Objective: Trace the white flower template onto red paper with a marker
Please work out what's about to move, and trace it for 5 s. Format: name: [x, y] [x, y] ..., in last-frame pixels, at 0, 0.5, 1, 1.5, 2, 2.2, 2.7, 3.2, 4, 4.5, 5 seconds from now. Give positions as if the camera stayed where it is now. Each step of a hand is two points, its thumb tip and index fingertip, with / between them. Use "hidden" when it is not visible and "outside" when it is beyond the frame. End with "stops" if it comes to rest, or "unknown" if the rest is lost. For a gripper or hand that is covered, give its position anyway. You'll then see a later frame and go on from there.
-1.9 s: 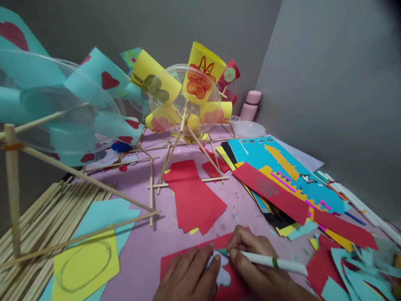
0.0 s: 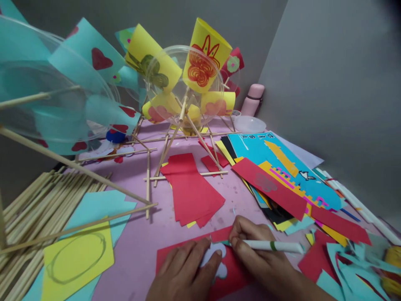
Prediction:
white marker with green tip: [262, 245] [263, 246] [264, 257] [271, 270] [273, 273] [274, 273] [273, 274] [273, 276] [269, 277] [269, 277] [271, 274]
left hand: [208, 278]/[219, 255] [208, 280]/[219, 254] [206, 273]/[220, 249] [197, 272]/[221, 249] [192, 274]/[221, 250] [197, 273]/[223, 250] [199, 270]/[224, 250] [204, 269]/[224, 249] stops
right hand: [236, 240]/[239, 250] [240, 241]/[239, 250] [239, 249]/[239, 257] [243, 252]/[241, 268] [244, 258]/[243, 274] [245, 262]/[244, 276] [246, 263]/[245, 277] [244, 263]/[245, 281] [238, 266]/[239, 282] [239, 267]/[240, 280] [242, 269]/[245, 283]

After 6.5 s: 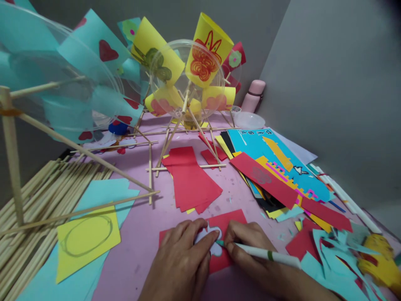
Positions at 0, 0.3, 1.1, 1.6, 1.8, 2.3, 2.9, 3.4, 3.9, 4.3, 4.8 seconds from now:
white marker with green tip: [259, 253] [260, 251] [263, 252] [264, 255] [264, 257] [262, 261] [259, 265] [257, 267] [250, 281] [252, 296] [253, 296]
right hand: [233, 244]/[235, 257] [235, 244]/[236, 257] [237, 247]/[239, 260] [236, 251]/[241, 264] [235, 252]/[240, 266] [236, 257]/[241, 271] [230, 260]/[235, 272] [225, 260]/[233, 273] [222, 262]/[222, 276] [220, 267]/[222, 284] [225, 267]/[221, 285]

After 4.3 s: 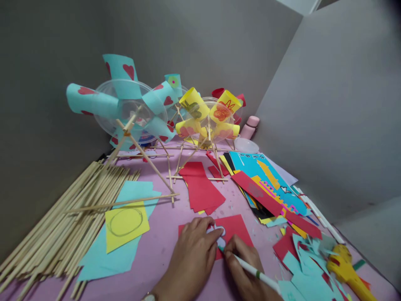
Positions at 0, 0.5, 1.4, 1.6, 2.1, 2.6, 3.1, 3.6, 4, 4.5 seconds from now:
white marker with green tip: [249, 268] [250, 269] [264, 249] [258, 247] [258, 250] [257, 253] [258, 254] [258, 254] [261, 256] [254, 259]
right hand: [227, 249]/[228, 263] [230, 250]/[227, 263] [246, 228]/[239, 231] [240, 228]/[233, 228] [238, 236]/[235, 231] [238, 238]/[234, 235] [238, 237]/[233, 237] [238, 235]/[233, 236] [237, 233]/[235, 245] [233, 238]/[230, 245]

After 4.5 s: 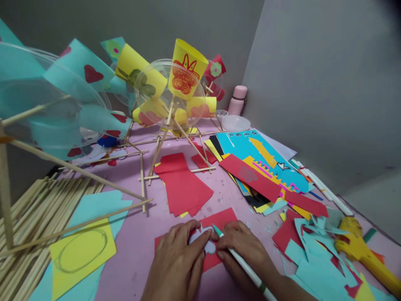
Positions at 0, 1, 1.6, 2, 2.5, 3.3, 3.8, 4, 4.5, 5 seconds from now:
white marker with green tip: [247, 269] [238, 264] [236, 265] [237, 264] [237, 265] [252, 289] [248, 289] [248, 289] [256, 287] [248, 291]
left hand: [197, 249]/[213, 232] [199, 252]/[210, 232] [178, 241]/[189, 231] [194, 250]/[210, 245] [201, 244]/[211, 242] [202, 246]/[213, 239] stops
right hand: [222, 245]/[218, 257] [217, 246]/[210, 249] [216, 247]/[209, 249] [217, 246]/[210, 248] [217, 247]/[210, 249] [226, 264]/[226, 279] [221, 263]/[221, 278] [224, 262]/[222, 276] [227, 262]/[229, 280] [221, 265]/[220, 278]

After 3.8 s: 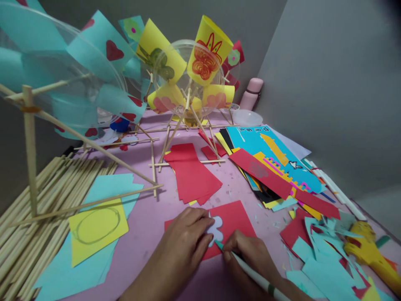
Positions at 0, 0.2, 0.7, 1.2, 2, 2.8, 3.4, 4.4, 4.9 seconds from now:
white marker with green tip: [254, 275] [254, 275] [263, 274] [254, 277] [254, 278] [251, 283] [245, 283] [252, 265] [248, 262]
left hand: [210, 233]/[221, 226] [210, 233]/[220, 225] [210, 233]/[220, 226] [210, 234]/[220, 225] [210, 233]/[220, 226] [209, 234]/[219, 225] [209, 235]/[219, 226] [209, 234]/[218, 229] [203, 235]/[211, 235]
right hand: [228, 249]/[228, 262] [231, 249]/[229, 261] [234, 249]/[236, 265] [228, 251]/[227, 262] [230, 250]/[229, 265] [226, 255]/[225, 270] [224, 258]/[222, 269] [224, 243]/[220, 251] [224, 239]/[215, 243]

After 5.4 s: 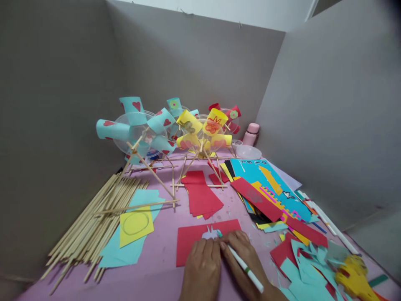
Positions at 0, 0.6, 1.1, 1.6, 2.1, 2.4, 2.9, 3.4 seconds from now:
white marker with green tip: [239, 260] [236, 211] [235, 221] [232, 223] [231, 222] [231, 221] [231, 220] [234, 222]
left hand: [209, 255]/[220, 249] [216, 254]/[218, 243] [219, 251]/[219, 246] [217, 251]/[219, 246] [221, 252]/[220, 246] [219, 252]/[219, 245] stops
right hand: [224, 242]/[218, 250] [218, 211]/[220, 223] [219, 223]/[222, 230] [219, 226]/[220, 232] [218, 224]/[219, 230] [217, 222]/[218, 229] stops

